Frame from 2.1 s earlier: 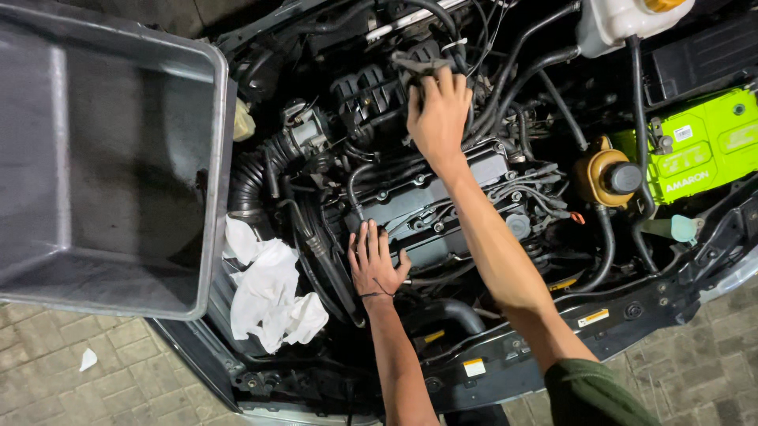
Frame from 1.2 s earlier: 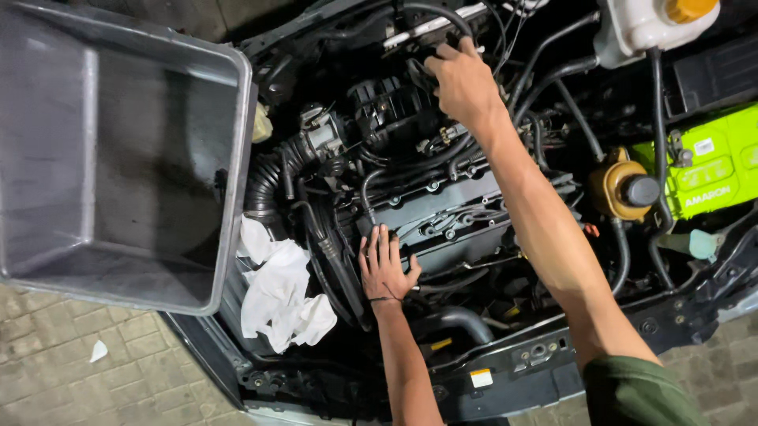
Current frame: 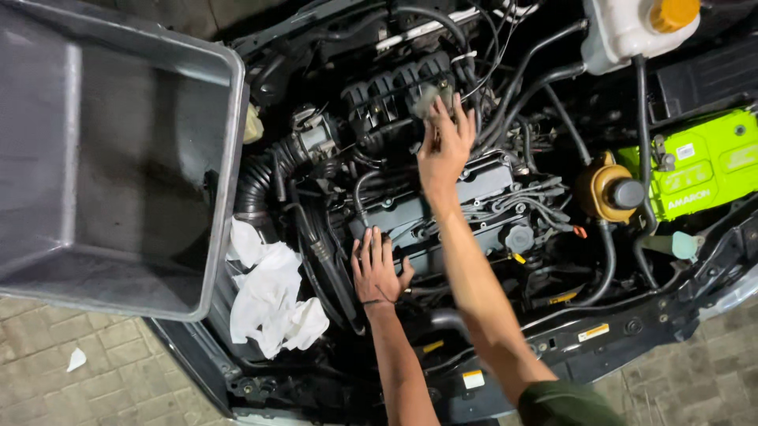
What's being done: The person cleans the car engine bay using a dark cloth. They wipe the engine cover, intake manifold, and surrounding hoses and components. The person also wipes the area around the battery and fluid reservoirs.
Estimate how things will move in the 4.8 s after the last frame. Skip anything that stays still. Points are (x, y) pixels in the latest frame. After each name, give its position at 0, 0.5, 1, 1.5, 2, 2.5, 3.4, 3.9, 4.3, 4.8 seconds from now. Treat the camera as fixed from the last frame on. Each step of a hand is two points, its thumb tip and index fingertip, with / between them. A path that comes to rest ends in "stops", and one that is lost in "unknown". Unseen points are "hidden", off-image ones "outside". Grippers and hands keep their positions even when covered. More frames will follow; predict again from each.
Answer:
dark grey cloth: (430, 101) (426, 214) (459, 210) (489, 93) (511, 171) (472, 172) (480, 157) (457, 165) stops
right hand: (429, 117)/(429, 107) (437, 191)/(437, 194) (499, 194)/(458, 192) (486, 101)/(479, 95) (524, 168)/(524, 170) (465, 174)/(463, 183) (468, 165)/(480, 163) (451, 178)/(454, 157) (451, 178)/(457, 165) (451, 183)/(461, 173)

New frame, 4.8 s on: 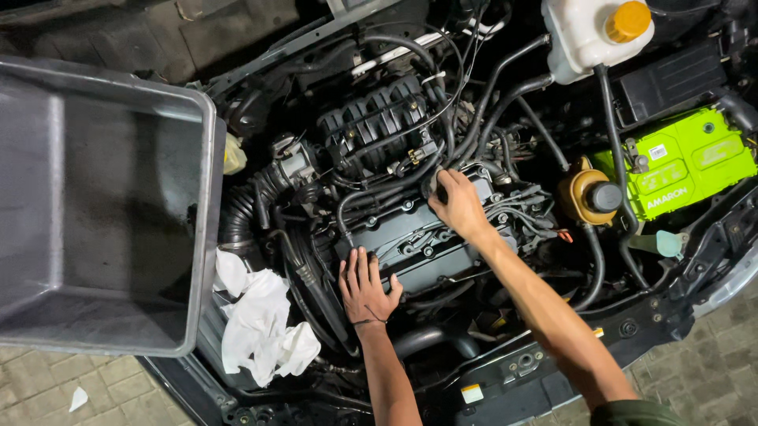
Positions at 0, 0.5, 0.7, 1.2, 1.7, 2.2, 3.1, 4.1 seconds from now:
dark grey cloth: (435, 186) (455, 176) (436, 186) (434, 189) (439, 185) (433, 183) (454, 180) (434, 180)
right hand: (431, 201)/(440, 190) (446, 187)/(455, 176) (432, 199)/(437, 187) (433, 200)/(435, 194) (438, 194)/(442, 190) (430, 197)/(433, 187) (443, 193)/(451, 187) (423, 196)/(436, 191)

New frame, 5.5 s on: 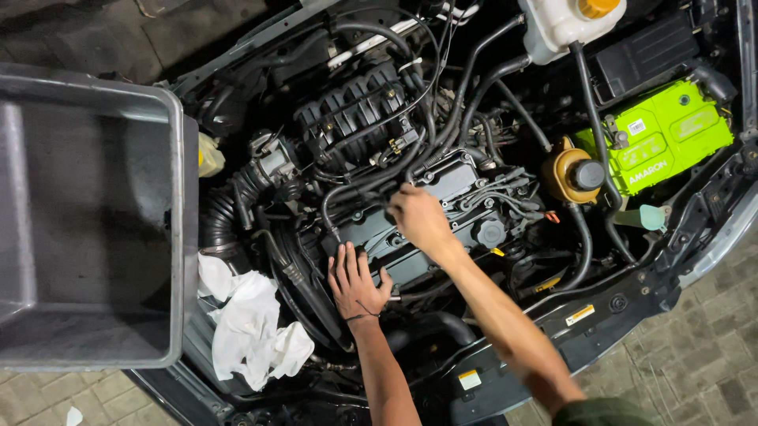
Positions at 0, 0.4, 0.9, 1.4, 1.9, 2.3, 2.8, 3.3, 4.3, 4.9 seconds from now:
dark grey cloth: (392, 211) (482, 105) (446, 134) (459, 124) (472, 58) (472, 61) (459, 99) (468, 77) (549, 38) (542, 40)
right hand: (389, 211)/(395, 212) (475, 115)/(481, 103) (445, 146)/(444, 147) (462, 136)/(458, 138) (475, 67)/(481, 68) (477, 58)/(476, 55) (467, 111)/(464, 110) (468, 91)/(472, 90) (554, 55)/(561, 50) (548, 57)/(548, 52)

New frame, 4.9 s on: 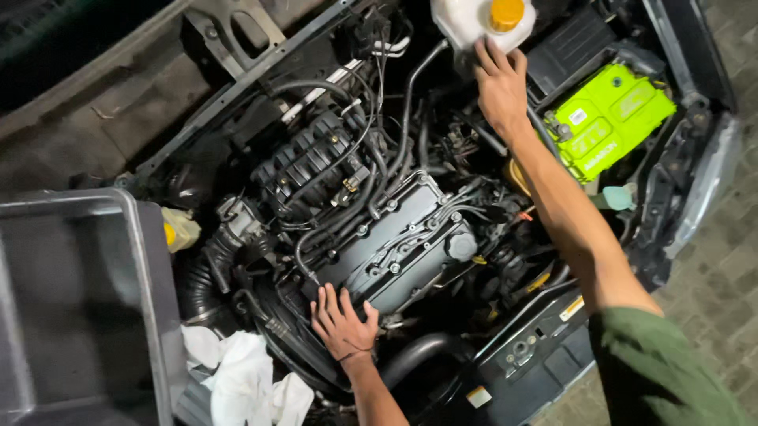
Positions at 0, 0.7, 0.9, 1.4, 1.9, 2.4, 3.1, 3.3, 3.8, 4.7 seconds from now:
dark grey cloth: (469, 62) (526, 253) (543, 262) (587, 272) (598, 242) (564, 175) (539, 185) (538, 184) (499, 186) (529, 211)
left hand: (362, 301)/(345, 291) (378, 316)/(353, 314) (375, 316)/(352, 314) (356, 297)/(336, 299) (569, 263)/(536, 247) (582, 195)/(572, 189) (557, 212)/(560, 197) (546, 216)/(557, 197) (506, 201)/(503, 188) (568, 222)/(548, 205)
right hand: (478, 76)/(477, 71) (540, 241)/(534, 245) (557, 243)/(546, 252) (590, 263)/(579, 255) (602, 262)/(600, 251) (613, 244)/(660, 222) (622, 271)/(666, 249) (636, 257)/(671, 244) (604, 153)/(620, 119) (622, 244)/(664, 224)

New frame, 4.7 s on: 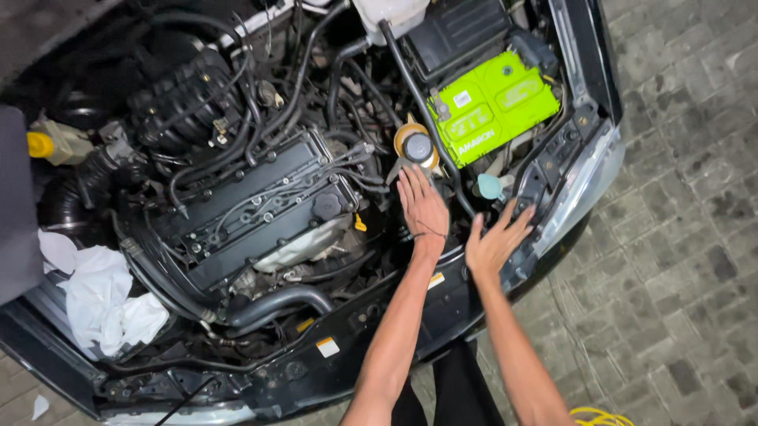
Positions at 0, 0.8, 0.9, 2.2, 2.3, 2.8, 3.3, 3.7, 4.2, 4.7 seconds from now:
dark grey cloth: (398, 170) (418, 178) (416, 180) (409, 123) (409, 127) (413, 122) (414, 127) (406, 169) (443, 155) (451, 167)
left hand: (432, 186)/(416, 167) (432, 181)/(438, 166) (429, 184)/(435, 170) (411, 130)/(412, 119) (406, 141)/(412, 125) (425, 113)/(425, 118) (413, 131)/(421, 124) (429, 178)/(420, 168) (450, 166)/(450, 153) (442, 174)/(446, 163)
right hand: (479, 215)/(516, 200) (477, 225)/(498, 215) (477, 225)/(498, 215) (479, 226)/(498, 214) (479, 227)/(499, 214) (479, 227)/(498, 215) (478, 227)/(497, 214) (478, 228)/(497, 214) (476, 225)/(497, 215) (455, 167)/(457, 162)

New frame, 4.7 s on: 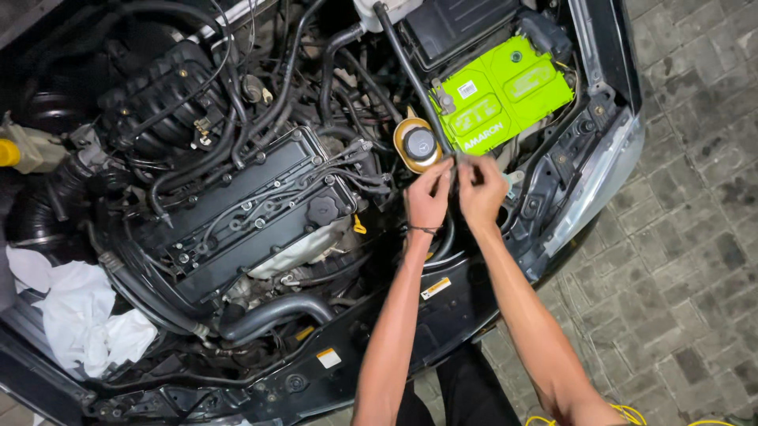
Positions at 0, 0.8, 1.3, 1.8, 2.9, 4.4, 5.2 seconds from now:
dark grey cloth: (457, 166) (442, 124) (387, 120) (380, 128) (389, 161) (495, 81) (473, 63)
left hand: (448, 173)/(452, 161) (425, 191)/(419, 184) (440, 247)/(426, 246) (438, 250)/(427, 253) (322, 158)/(302, 145) (324, 156)/(311, 152) (321, 152)/(312, 149)
right hand: (461, 165)/(463, 160) (424, 139)/(436, 132) (385, 152)/(389, 150) (393, 178)/(388, 158) (410, 191)/(404, 173) (486, 100)/(485, 75) (461, 93)/(465, 64)

